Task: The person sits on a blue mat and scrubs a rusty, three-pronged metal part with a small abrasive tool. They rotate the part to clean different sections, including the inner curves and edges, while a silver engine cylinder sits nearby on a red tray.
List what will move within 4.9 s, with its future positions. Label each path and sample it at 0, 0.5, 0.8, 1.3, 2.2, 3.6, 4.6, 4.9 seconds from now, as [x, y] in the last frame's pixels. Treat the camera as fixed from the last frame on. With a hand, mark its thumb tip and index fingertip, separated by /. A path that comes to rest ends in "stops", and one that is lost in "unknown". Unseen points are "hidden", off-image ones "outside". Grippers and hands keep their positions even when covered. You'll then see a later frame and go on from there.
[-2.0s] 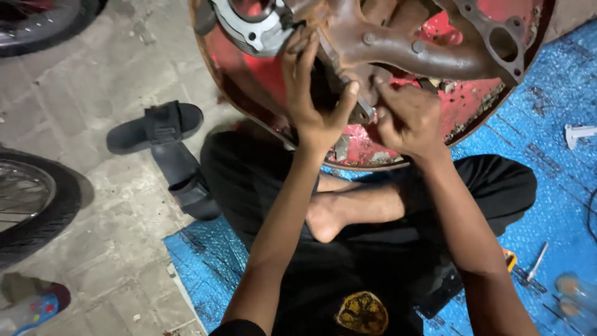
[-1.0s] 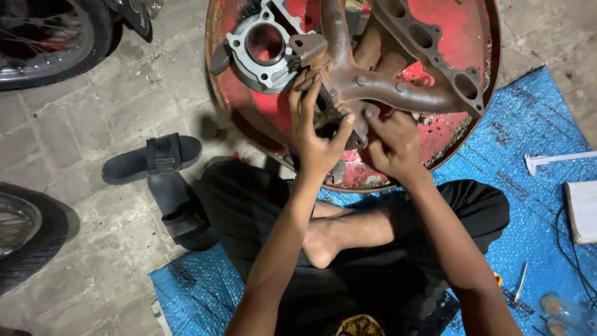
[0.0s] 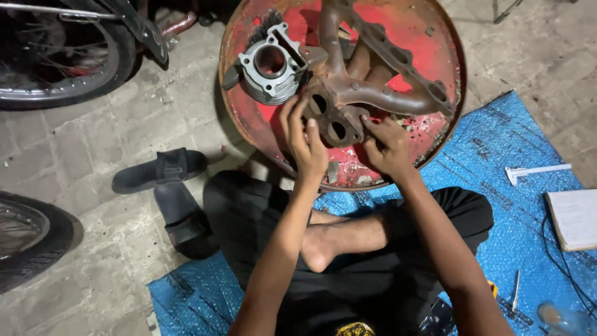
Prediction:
rusty exhaust manifold: [369, 82] [374, 80] [377, 79] [377, 76] [379, 79] [379, 73] stops
left hand: [311, 119]/[309, 98] [313, 123]/[322, 124] [310, 131]/[321, 126] [315, 122]/[314, 114] [347, 109]/[330, 66] [351, 95]/[296, 79] [340, 119]/[327, 103] [337, 124]/[323, 107]
right hand: [371, 136]/[362, 121] [368, 143]/[361, 126] [368, 147]/[364, 123] [373, 145]/[365, 128] [370, 139]/[363, 125] [371, 138]/[365, 125] [361, 148]/[369, 110] [361, 153]/[372, 111]

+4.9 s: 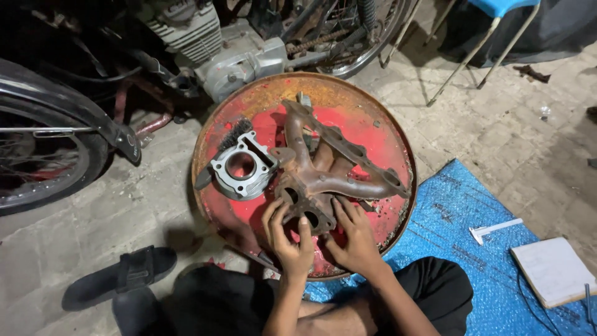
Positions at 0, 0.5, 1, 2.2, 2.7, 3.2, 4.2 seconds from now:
rusty exhaust manifold: [332, 170] [323, 171] [318, 170] [320, 176] stops
small piece of sandpaper: [334, 199] [328, 205] [321, 200] [323, 199] [322, 198] [319, 202] [308, 204]
left hand: [304, 219]/[289, 204] [307, 220]/[282, 198] [323, 226]/[282, 196] [331, 229]/[287, 201] [330, 227]/[288, 199] [327, 233]/[289, 201] [320, 234]/[284, 200]
right hand: [330, 239]/[334, 199] [329, 254]/[330, 209] [328, 241]/[324, 202] [334, 228]/[317, 199] [330, 230]/[320, 199] [324, 236]/[317, 203] [319, 254]/[305, 208]

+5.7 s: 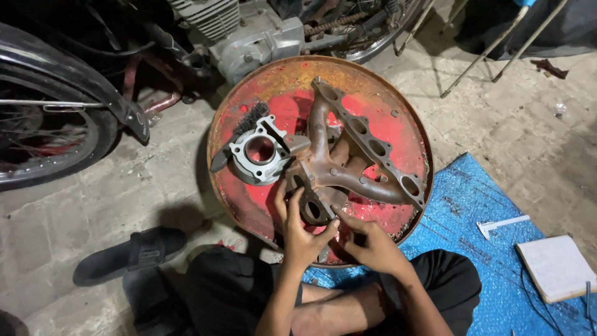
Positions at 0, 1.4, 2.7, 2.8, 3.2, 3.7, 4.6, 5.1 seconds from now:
small piece of sandpaper: [334, 207] [326, 198] [347, 205] [351, 203] [350, 207] [347, 228] hidden hidden
left hand: [340, 222]/[306, 188] [335, 221]/[301, 187] [344, 215]/[309, 184] [342, 216]/[308, 185] [341, 216]/[306, 185] [310, 208]/[307, 184] [301, 207]/[306, 184] [305, 209]/[307, 186]
right hand: [349, 250]/[335, 221] [338, 250]/[324, 202] [345, 229]/[345, 207] [349, 225]/[348, 206] [348, 217]/[348, 207] [346, 233]/[343, 228] [314, 263]/[312, 254] [309, 267]/[313, 248]

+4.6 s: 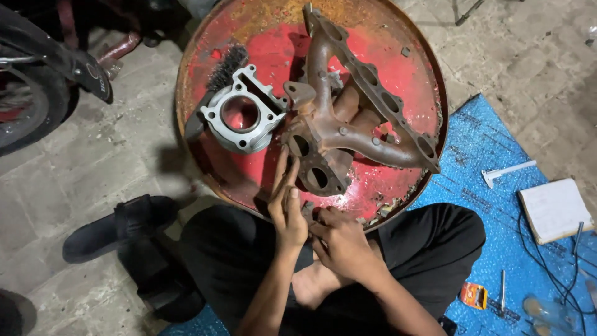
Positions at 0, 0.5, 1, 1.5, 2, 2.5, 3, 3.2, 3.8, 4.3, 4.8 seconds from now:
small piece of sandpaper: hidden hidden [318, 222] [346, 161] [347, 166] [345, 192] [348, 175] [350, 171] [340, 174] [343, 166] [338, 171]
left hand: [298, 192]/[302, 161] [302, 192]/[303, 163] [307, 188]/[301, 164] [315, 185]/[303, 162] [352, 191]/[301, 152] [352, 185]/[299, 145] [352, 185]/[301, 145] [352, 185]/[301, 144] [346, 187]/[299, 150] [344, 187]/[299, 152] [340, 187]/[297, 152]
right hand: [316, 242]/[313, 233] [311, 247]/[314, 227] [322, 241]/[315, 231] [349, 176]/[352, 165] [356, 177]/[348, 164] [344, 207]/[338, 194] [346, 184]/[347, 182] [350, 173]/[352, 171] [340, 182]/[335, 174] [345, 175]/[341, 168] [342, 190]/[338, 171]

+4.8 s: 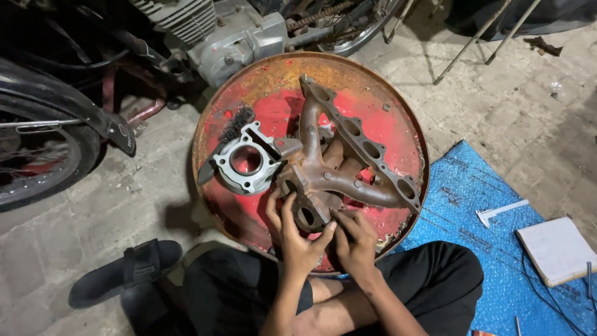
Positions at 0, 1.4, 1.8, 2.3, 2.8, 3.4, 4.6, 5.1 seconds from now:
small piece of sandpaper: [333, 211] [326, 205] [327, 201] [327, 203] [328, 199] [328, 204] [325, 199] [322, 201]
right hand: [337, 229]/[333, 211] [335, 237]/[328, 215] [334, 236]/[328, 210] [334, 245]/[327, 207] [329, 239]/[327, 208] [327, 247]/[328, 209] [332, 238]/[326, 208] [328, 246]/[321, 207]

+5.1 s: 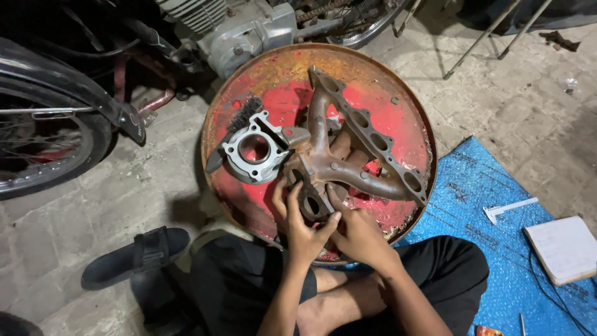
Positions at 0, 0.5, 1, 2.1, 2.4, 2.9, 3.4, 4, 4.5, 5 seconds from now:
small piece of sandpaper: [330, 187] [327, 194] [336, 183] [339, 181] [337, 180] [334, 179] [336, 177] [338, 176] [335, 181] [333, 181]
right hand: [334, 230]/[329, 193] [338, 231]/[326, 200] [337, 217]/[333, 187] [338, 216]/[338, 186] [326, 222]/[334, 197] [329, 220]/[336, 183] [333, 211]/[334, 181] [335, 207]/[338, 180] [328, 223]/[334, 181] [340, 228]/[334, 186]

